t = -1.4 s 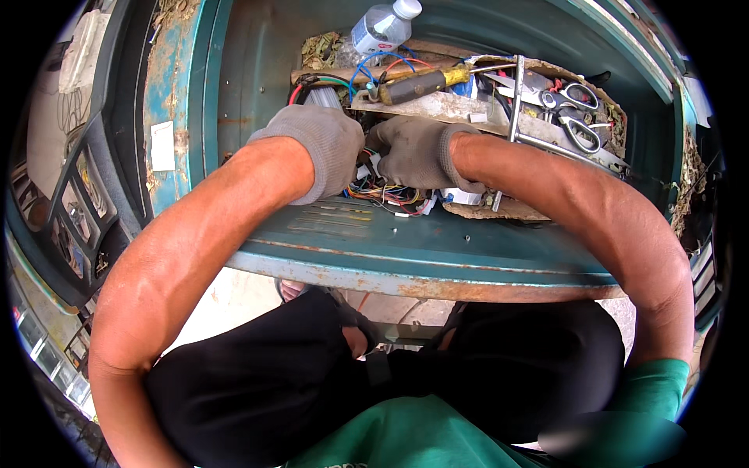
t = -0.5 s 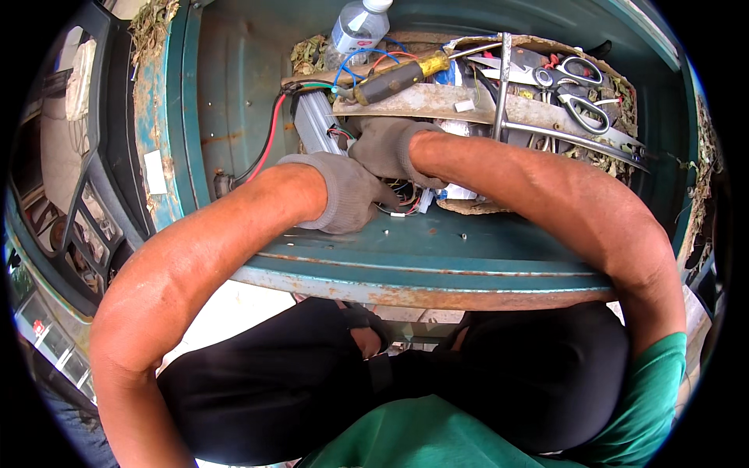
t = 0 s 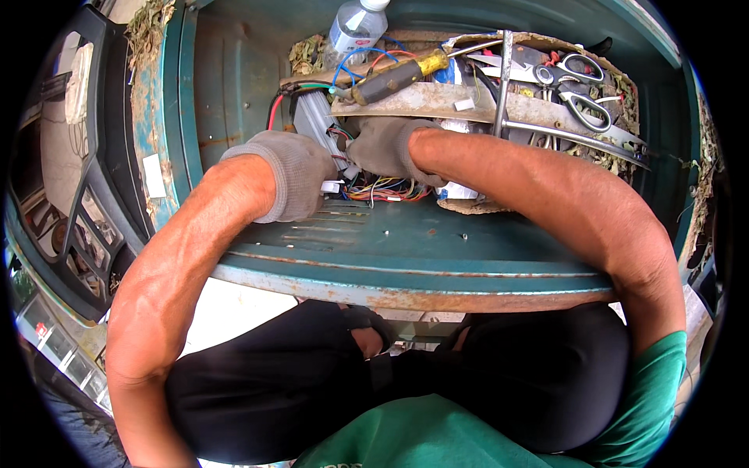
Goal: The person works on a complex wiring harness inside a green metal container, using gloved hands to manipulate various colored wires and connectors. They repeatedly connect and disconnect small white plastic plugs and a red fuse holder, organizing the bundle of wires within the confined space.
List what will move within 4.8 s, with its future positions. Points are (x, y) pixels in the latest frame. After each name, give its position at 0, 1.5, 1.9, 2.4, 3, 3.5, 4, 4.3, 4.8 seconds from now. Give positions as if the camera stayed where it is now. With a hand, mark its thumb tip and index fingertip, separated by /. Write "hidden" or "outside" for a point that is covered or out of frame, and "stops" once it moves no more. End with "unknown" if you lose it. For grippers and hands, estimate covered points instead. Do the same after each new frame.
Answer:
bundle of colored wires: (380, 188) (379, 192) (377, 191) (363, 198) (383, 195) (375, 199) (391, 191) (371, 180) (364, 189)
white plug with yellow wires: hidden hidden hidden hidden (365, 183) (352, 186) (365, 180) (416, 199) (430, 206)
left hand: (310, 196)/(317, 182) (329, 147)/(337, 131) (319, 158)/(333, 139) (311, 165)/(327, 146) (323, 154)/(335, 138) (321, 161)/(323, 149) (325, 159)/(331, 138) (335, 140)/(348, 128) (320, 152)/(335, 137)
right hand: (361, 166)/(371, 148) (348, 144)/(340, 150) (382, 167)/(367, 160) (409, 183)/(403, 184) (361, 178)/(358, 180) (350, 190)/(345, 183) (372, 175)/(363, 190) (412, 195)/(405, 193) (438, 210)/(414, 204)

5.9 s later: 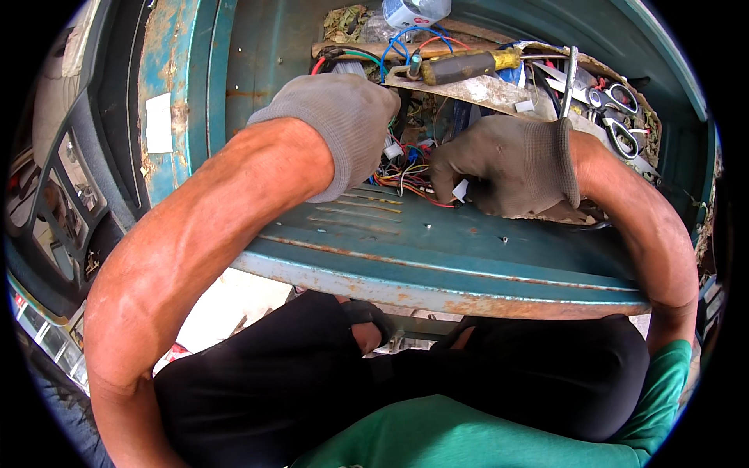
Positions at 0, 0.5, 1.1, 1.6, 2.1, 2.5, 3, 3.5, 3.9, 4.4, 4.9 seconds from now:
bundle of colored wires: (406, 175) (391, 183) (397, 184) (394, 189) (403, 188) (402, 191) (401, 192) (424, 207) (399, 194) (402, 193) (405, 194)
white plug with yellow wires: (460, 190) (443, 192) (468, 206) (464, 203) (460, 199) (460, 199) (460, 199) (460, 199) (460, 199) hidden hidden
white plug with red and black wires: hidden hidden hidden hidden (381, 164) (370, 158) (370, 168) (373, 194) (377, 162) (392, 145) (389, 140)
left hand: (356, 129)/(369, 116) (341, 142)/(355, 123) (341, 139)/(352, 121) (335, 138)/(349, 121) (341, 134)/(352, 119) (343, 137)/(353, 120) (352, 137)/(360, 118) (350, 136)/(358, 120) (347, 138)/(357, 117) (345, 137)/(354, 124) (356, 140)/(353, 131)
right hand: (482, 198)/(452, 196) (471, 210)/(433, 203) (467, 222)/(459, 218) (441, 184)/(428, 175) (415, 162)/(418, 157) (402, 174)/(404, 160) (392, 180)/(372, 171) (388, 204)/(375, 188) (389, 170)/(378, 168) (387, 171)/(379, 158) (393, 146)/(369, 148)

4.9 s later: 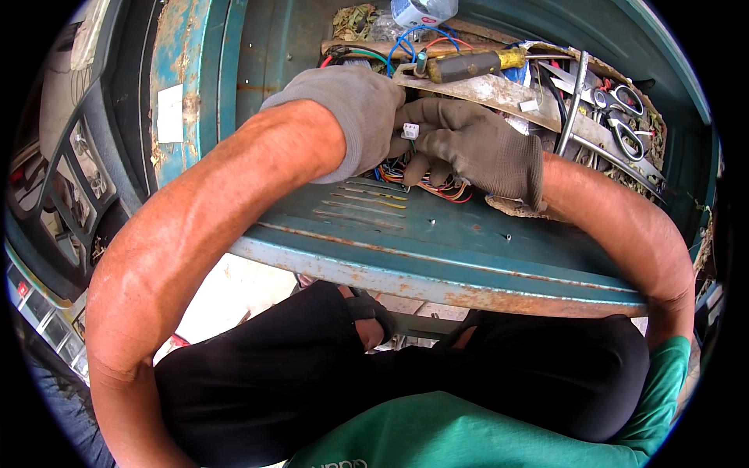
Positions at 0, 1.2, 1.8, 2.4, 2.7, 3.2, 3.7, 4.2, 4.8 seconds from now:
bundle of colored wires: (421, 181) (424, 181) (418, 180) (414, 180) (424, 179) (422, 177) (417, 181) (417, 180) (391, 181)
white plug with red and black wires: (410, 131) (415, 130) (415, 126) (413, 129) (402, 128) (396, 131) (389, 137) (390, 132) (381, 145)
off-white socket connector: hidden hidden (393, 136) (390, 139) (383, 130) (377, 127) (375, 130) (379, 124) (371, 136)
left hand: (380, 126)/(377, 119) (402, 131)/(403, 146) (371, 133)/(376, 120) (377, 142)/(383, 118) (369, 135)/(369, 123) (358, 127)/(363, 120) (357, 130)/(363, 121) (361, 124)/(367, 117) (364, 133)/(367, 118)
right hand: (414, 135)/(391, 136) (397, 147)/(402, 135) (403, 141)/(400, 139) (405, 145)/(400, 140) (413, 128)/(395, 125) (414, 134)/(393, 124) (402, 138)/(390, 133) (402, 138)/(395, 132) (403, 147)/(397, 140)

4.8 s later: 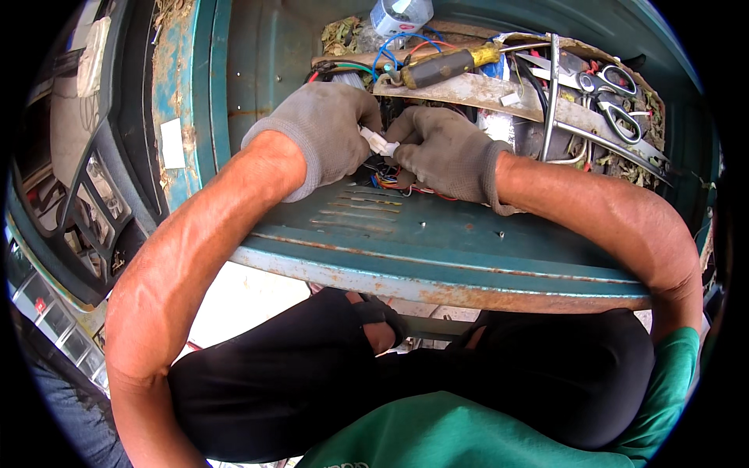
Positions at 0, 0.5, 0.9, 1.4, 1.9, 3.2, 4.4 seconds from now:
bundle of colored wires: (396, 181) (403, 174) (403, 176) (406, 175) (404, 177) (416, 183) (424, 182)
white plug with red and black wires: (389, 149) (393, 136) (397, 138) (403, 134) (400, 136) (387, 146) (392, 143)
off-white socket connector: (374, 140) (384, 130) (388, 130) (394, 128) (390, 129) (381, 137) (387, 135)
left hand: (367, 137)/(371, 124) (374, 135)/(379, 119) (378, 141)/(386, 122) (380, 138)/(386, 117) (369, 128)/(379, 113) (366, 124)/(370, 117) (368, 124)/(374, 120)
right hand: (406, 150)/(402, 143) (397, 147)/(400, 147) (402, 146)/(405, 142) (408, 141)/(407, 139) (404, 143)/(402, 145) (396, 159)/(402, 159) (403, 135)/(402, 155)

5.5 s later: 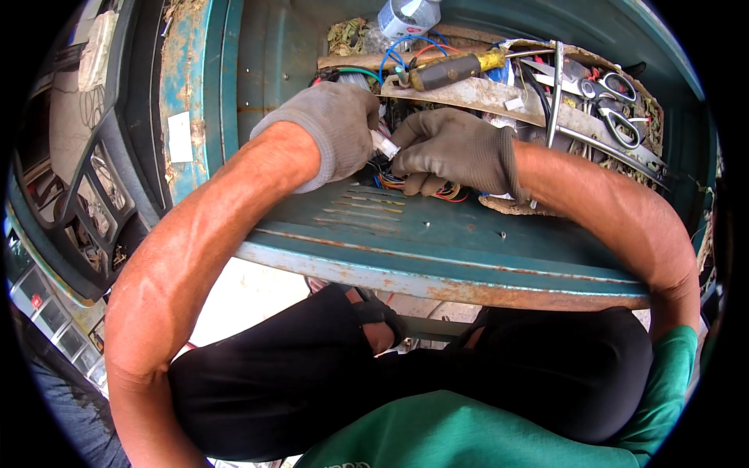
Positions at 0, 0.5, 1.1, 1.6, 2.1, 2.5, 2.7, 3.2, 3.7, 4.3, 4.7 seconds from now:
bundle of colored wires: (412, 185) (411, 185) (410, 186) (409, 186) (413, 183) (393, 186) (397, 184) (380, 184) (376, 186) (379, 183) (381, 182)
white plug with red and black wires: (390, 149) (393, 151) (393, 150) (388, 142) (404, 138) (396, 154) (394, 155) (387, 170) (385, 174) (387, 169) (385, 159)
off-white socket connector: (379, 140) (381, 143) (382, 142) (379, 139) (395, 134) (388, 148) (388, 148) (381, 164) (379, 169) (382, 162) (383, 155)
left hand: (355, 129)/(359, 127) (356, 130)/(361, 128) (359, 131)/(364, 129) (359, 132)/(368, 120) (354, 140)/(359, 137) (386, 134)/(380, 145) (384, 134)/(379, 144) (384, 140)/(378, 152) (373, 150)/(373, 155) (378, 143)/(375, 146) (379, 137)/(375, 147)
right hand: (400, 166)/(395, 160) (400, 164)/(397, 162) (396, 162)/(393, 161) (385, 149)/(391, 153) (406, 147)/(405, 146) (399, 166)/(402, 163) (395, 167)/(399, 164) (392, 181)/(406, 183) (390, 183)/(399, 180) (392, 176)/(401, 176) (386, 168)/(394, 166)

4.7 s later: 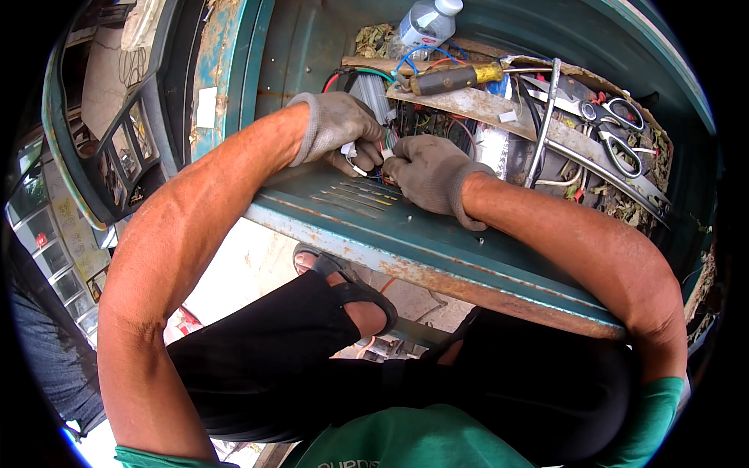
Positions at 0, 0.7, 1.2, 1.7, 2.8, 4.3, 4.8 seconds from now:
bundle of colored wires: (380, 177) (384, 178) (388, 178) (388, 176) (400, 183) (409, 181) (415, 186)
white plug with red and black wires: (389, 157) (390, 157) (391, 148) (389, 144) (388, 152) (385, 140) (384, 135)
off-white socket connector: (386, 152) (387, 152) (388, 144) (384, 139) (392, 139) (373, 128) (371, 133)
left hand: (383, 135)/(380, 144) (385, 141)/(384, 145) (387, 138)/(384, 144) (379, 131)/(378, 144) (396, 121)/(391, 137) (387, 120)/(378, 125) (389, 115)/(381, 129)
right hand: (386, 164)/(397, 165) (389, 162)/(397, 168) (389, 154)/(393, 158) (391, 148)/(398, 142) (395, 154)/(390, 146) (394, 149)/(391, 148) (388, 144)/(390, 151)

